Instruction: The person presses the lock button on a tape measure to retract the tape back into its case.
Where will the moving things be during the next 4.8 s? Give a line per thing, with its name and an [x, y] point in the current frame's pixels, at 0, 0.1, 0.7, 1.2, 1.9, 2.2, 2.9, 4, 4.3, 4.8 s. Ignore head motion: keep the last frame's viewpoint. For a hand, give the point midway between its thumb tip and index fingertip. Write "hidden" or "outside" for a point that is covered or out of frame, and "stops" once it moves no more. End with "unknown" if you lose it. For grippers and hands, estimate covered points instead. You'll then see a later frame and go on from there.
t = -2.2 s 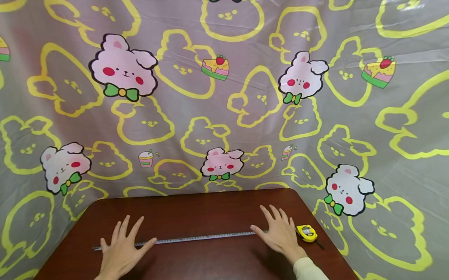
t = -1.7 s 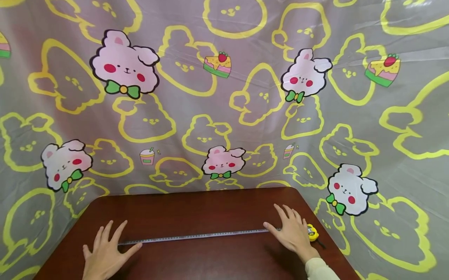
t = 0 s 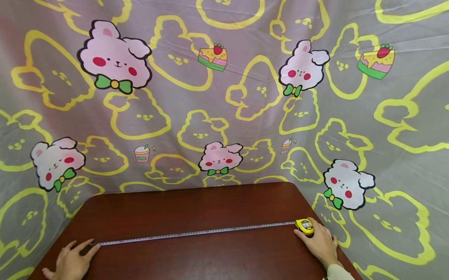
yellow tape measure: [305, 226] [305, 226] [308, 227] [309, 227] [312, 220] [311, 215] [309, 209] [307, 208] [305, 208] [301, 208]
left hand: [94, 244] [94, 245] [91, 243] [88, 241] [84, 230] [74, 225] [68, 223] [76, 220] [80, 219] [84, 219]
right hand: [302, 226] [303, 225] [305, 226] [307, 226] [309, 218] [308, 213] [306, 207] [303, 206] [301, 206] [297, 206]

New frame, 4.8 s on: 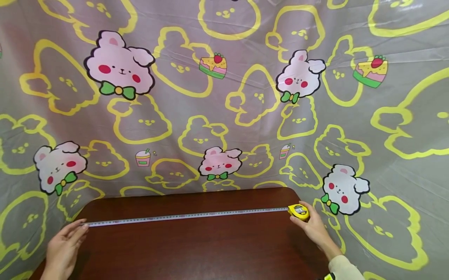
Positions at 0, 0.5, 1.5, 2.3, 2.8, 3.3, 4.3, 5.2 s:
yellow tape measure: [299, 212] [295, 211] [291, 212] [286, 213] [284, 213] [282, 214] [278, 215] [271, 216]
left hand: [85, 222] [95, 222] [107, 222] [114, 222] [117, 222] [121, 223] [128, 222] [131, 221]
right hand: [296, 210] [292, 211] [288, 211] [283, 212] [281, 212] [279, 212] [274, 214] [266, 214]

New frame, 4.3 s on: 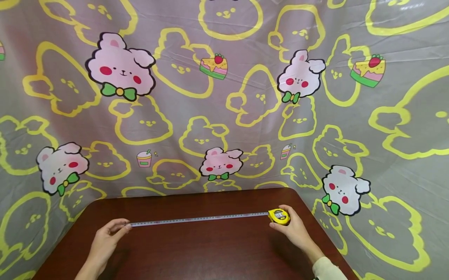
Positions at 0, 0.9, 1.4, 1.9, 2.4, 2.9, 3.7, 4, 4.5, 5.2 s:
yellow tape measure: [279, 216] [272, 216] [271, 217] [269, 217] [267, 217] [265, 217] [262, 218] [260, 219] stops
left hand: [129, 223] [132, 222] [137, 222] [142, 221] [146, 221] [149, 222] [152, 224] [154, 224] [155, 225] [158, 225]
right hand: [275, 215] [268, 215] [267, 216] [265, 216] [264, 216] [260, 216] [258, 218] [256, 219] stops

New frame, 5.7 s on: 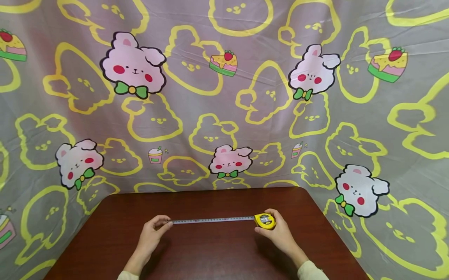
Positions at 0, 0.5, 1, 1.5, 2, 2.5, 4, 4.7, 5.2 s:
yellow tape measure: [265, 221] [262, 222] [260, 223] [258, 223] [256, 223] [253, 224] [246, 226] [242, 229] [238, 230]
left hand: [171, 221] [173, 223] [175, 223] [176, 222] [179, 223] [182, 222] [192, 226] [198, 228] [202, 230]
right hand: [260, 220] [257, 222] [255, 222] [253, 222] [251, 223] [248, 223] [241, 227] [237, 229] [233, 231]

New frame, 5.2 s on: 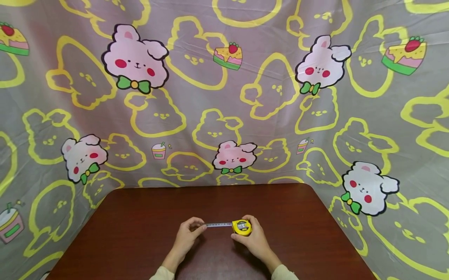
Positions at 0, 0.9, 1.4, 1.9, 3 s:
yellow tape measure: [242, 227] [235, 227] [232, 227] [229, 226] [225, 235]
left hand: [205, 226] [217, 226] [219, 224] [220, 222] [211, 223]
right hand: [237, 228] [229, 228] [227, 228] [224, 227] [220, 237]

